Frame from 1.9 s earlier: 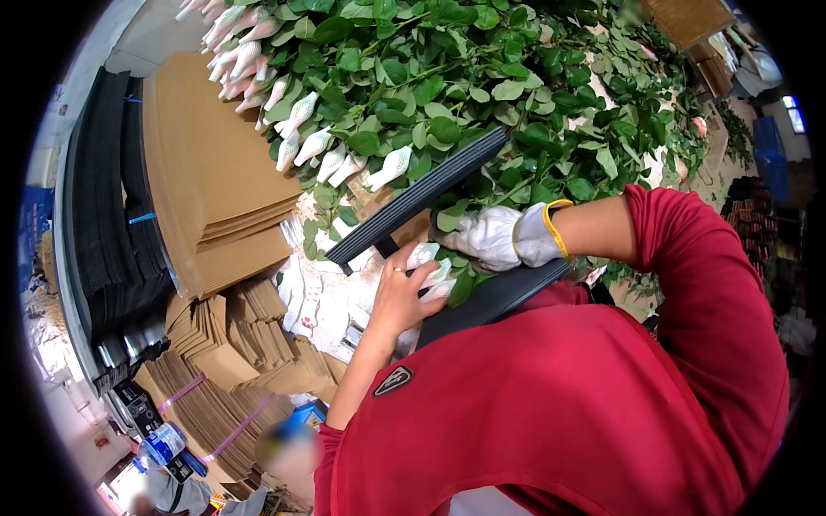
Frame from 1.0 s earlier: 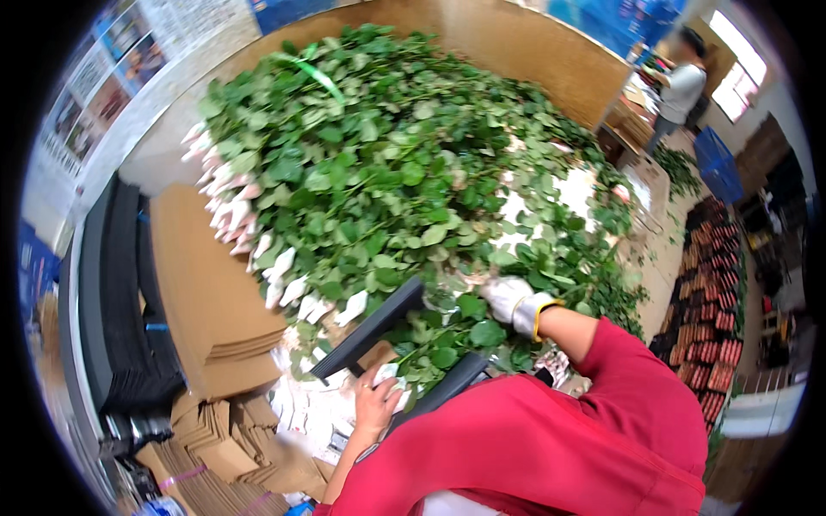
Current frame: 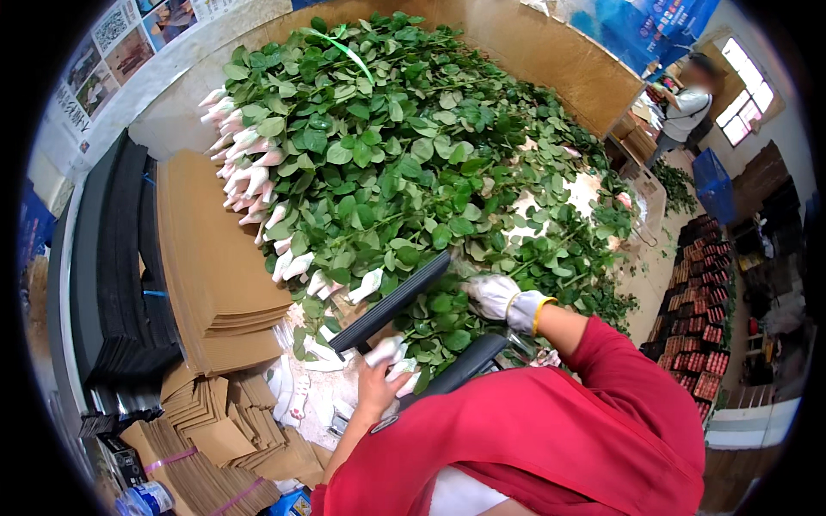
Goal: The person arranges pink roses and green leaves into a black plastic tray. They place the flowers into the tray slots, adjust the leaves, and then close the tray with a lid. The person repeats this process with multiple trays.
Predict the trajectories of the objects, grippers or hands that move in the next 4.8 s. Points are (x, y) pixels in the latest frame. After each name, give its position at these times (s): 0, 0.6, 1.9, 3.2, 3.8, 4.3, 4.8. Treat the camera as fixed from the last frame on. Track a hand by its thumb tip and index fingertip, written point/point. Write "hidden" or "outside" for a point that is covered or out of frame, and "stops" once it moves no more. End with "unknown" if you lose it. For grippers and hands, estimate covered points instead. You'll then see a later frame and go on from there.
white net sleeve: hidden hidden hidden (393, 358) (346, 415) (349, 407) hidden
left hand: (409, 377)/(393, 348) (397, 383)/(389, 366) (394, 363)/(381, 338) (358, 364)/(365, 366) (353, 419)/(334, 408) (390, 414)/(390, 415) (396, 408)/(375, 392)
right hand: (476, 303)/(463, 290) (428, 177)/(422, 173) outside (452, 359)/(415, 353) (449, 359)/(413, 351) (449, 360)/(415, 353) (440, 359)/(409, 351)

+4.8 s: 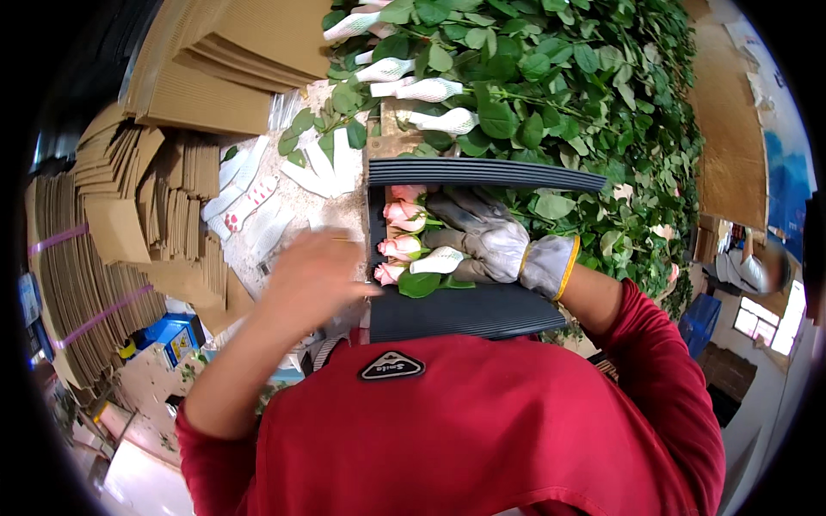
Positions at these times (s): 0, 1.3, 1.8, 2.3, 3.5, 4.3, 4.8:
left hand: (368, 292)/(355, 256) (401, 266)/(412, 244) (399, 252)/(404, 218) (402, 252)/(401, 221) (412, 264)/(414, 223) (400, 260)/(399, 224) (420, 257)/(415, 215)
right hand: (455, 268)/(429, 233) (457, 239)/(447, 220) (501, 235)/(493, 219) (444, 204)/(443, 184) (454, 261)/(459, 255) (540, 262)/(506, 251) unknown

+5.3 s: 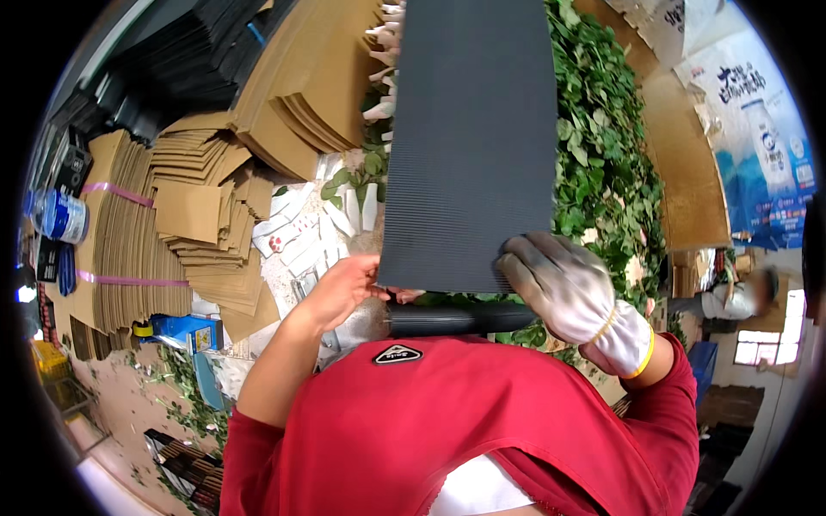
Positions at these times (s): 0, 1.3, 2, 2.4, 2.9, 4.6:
black corrugated sheet: (471, 148) (467, 167) (448, 195) stops
small brown cardboard piece: (187, 210) (258, 235) (465, 276) (420, 270) (415, 242) (430, 255)
left hand: (385, 259)/(401, 270) (430, 310)/(440, 259) (413, 300)/(428, 264) (360, 279)/(362, 266) (401, 300)/(417, 262) (395, 296)/(401, 294)
right hand: (528, 281)/(518, 260) (365, 225)/(341, 205) (484, 258)/(474, 268) (444, 270)/(453, 274) (422, 307)/(419, 299) (524, 291)/(519, 286)

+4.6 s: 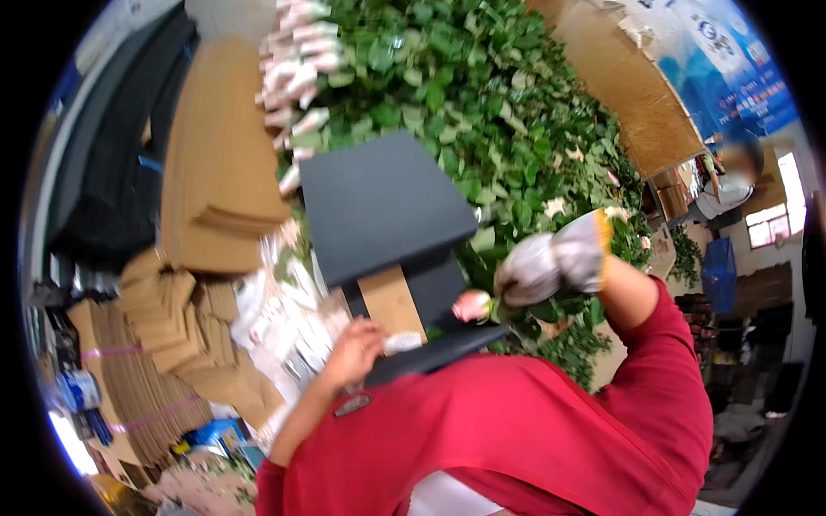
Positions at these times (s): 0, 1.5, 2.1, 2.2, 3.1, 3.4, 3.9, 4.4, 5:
pink rose with leafy stem: (497, 302) (465, 314) (439, 330) (440, 331) (440, 329) (433, 345) (421, 338) (414, 334) (431, 334)
bunch of three pink roses: hidden (572, 19) (427, 177) (427, 177) (447, 160) (501, 220) (448, 278) (488, 315) (425, 290)
white net sleeve: hidden outside (351, 166) (351, 166) (372, 154) (408, 208) hidden hidden hidden
white net sleeve: hidden hidden (369, 201) (369, 201) (382, 189) (455, 273) (429, 312) hidden hidden
left hand: (379, 344)/(384, 339) (384, 349)/(389, 333) (388, 358)/(395, 340) (389, 357)/(395, 342) (392, 353)/(394, 326) (403, 221)/(380, 183) (405, 361)/(386, 354) (393, 347)/(392, 332) (401, 356)/(400, 338)
right hand: (495, 306)/(492, 300) (556, 60)/(552, 43) (414, 117)/(411, 111) (385, 154)/(387, 147) (423, 183)/(412, 172) (466, 224)/(450, 192) (449, 249)/(428, 222) (520, 282)/(496, 261) (432, 296)/(415, 278)

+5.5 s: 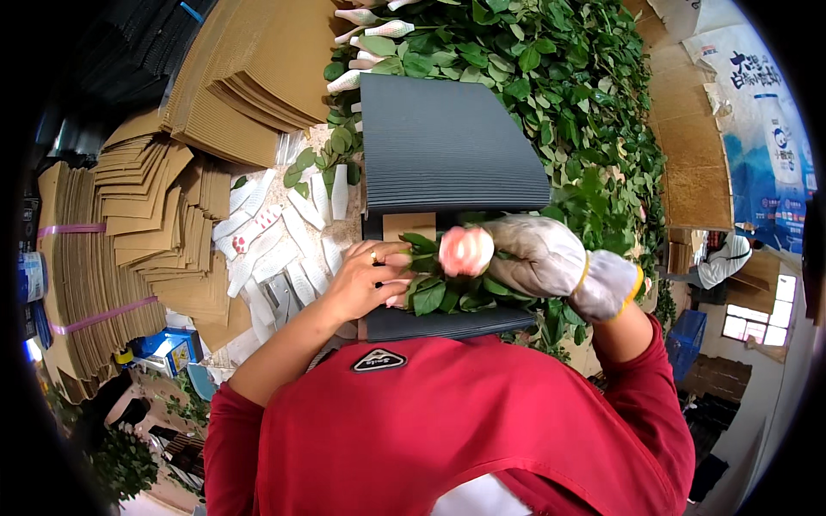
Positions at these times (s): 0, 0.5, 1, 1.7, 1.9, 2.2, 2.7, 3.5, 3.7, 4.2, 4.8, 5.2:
bunch of three pink roses: (471, 258) (435, 266) (474, 248) (440, 265) stops
rose in white net sleeve: hidden hidden hidden hidden hidden (531, 9) outside (451, 130) stops
pink rose with leafy stem: hidden hidden hidden hidden hidden hidden hidden outside outside (699, 221) (534, 252) (430, 230)
white net sleeve: hidden hidden hidden hidden hidden hidden hidden outside outside (611, 178) (415, 253) (419, 256)
left hand: (403, 291)/(406, 273) (397, 284)/(406, 257) (383, 263)/(392, 232) (382, 274)/(390, 244) (383, 273)/(392, 244) (391, 270)/(399, 241) (388, 276)/(398, 245) (384, 279)/(392, 246) (382, 273)/(391, 242) (384, 266)/(396, 233) (395, 250)/(406, 237) (394, 261)/(407, 240)
right hand: (482, 258)/(459, 239) (434, 253)/(421, 230) (522, 258)/(536, 260) (522, 22)/(521, 14) (518, 10)/(516, 9) (564, 21)/(561, 20) (576, 19)/(586, 8) outside outside (615, 228)/(616, 210) (525, 269)/(527, 263) (440, 237)/(422, 214)

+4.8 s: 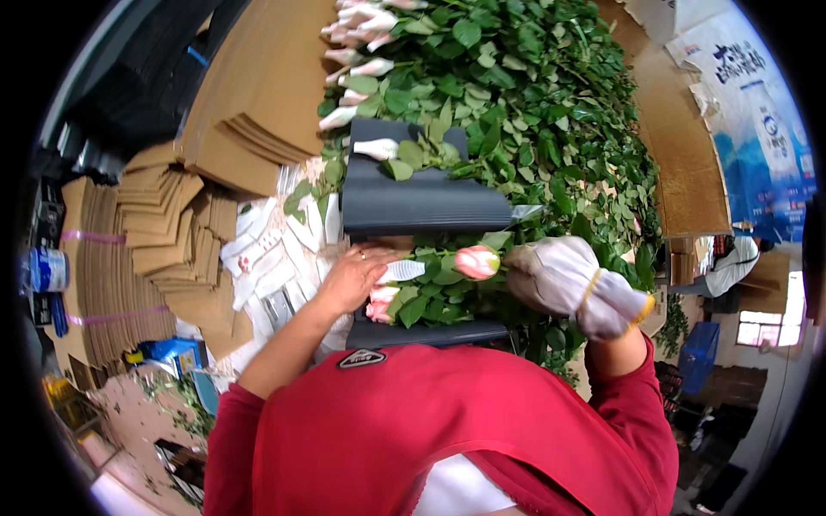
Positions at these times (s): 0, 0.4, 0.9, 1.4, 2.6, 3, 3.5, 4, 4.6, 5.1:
black corrugated sheet: (419, 196) (419, 196) (419, 196) (419, 196) (445, 174) (424, 285) (445, 237) (461, 190) (438, 260) (438, 260)
small brown cardboard piece: hidden hidden hidden (153, 244) (153, 244) (153, 244) (153, 244) (153, 244) (237, 164) (397, 277)
pink rose with leafy stem: (506, 264) (410, 247) (416, 246) (416, 246) (416, 246) hidden hidden hidden hidden hidden
white net sleeve: (401, 271) (405, 274) (335, 268) hidden hidden hidden hidden hidden hidden hidden
left hand: (383, 268)/(395, 257) (384, 279)/(394, 260) (319, 282)/(323, 255) (382, 305)/(389, 270) (387, 301)/(389, 265) (377, 286)/(377, 263) (360, 330)/(379, 315) (380, 325)/(385, 307) (368, 328)/(382, 315) (349, 336)/(367, 325)
right hand: (502, 282)/(504, 276) (425, 256)/(407, 234) (446, 273)/(430, 244) (409, 305)/(414, 296) (585, 116)/(522, 126) (470, 282)/(471, 273) (404, 310)/(372, 275) (298, 316)/(290, 301) (309, 176)/(296, 158) (419, 302)/(430, 305)

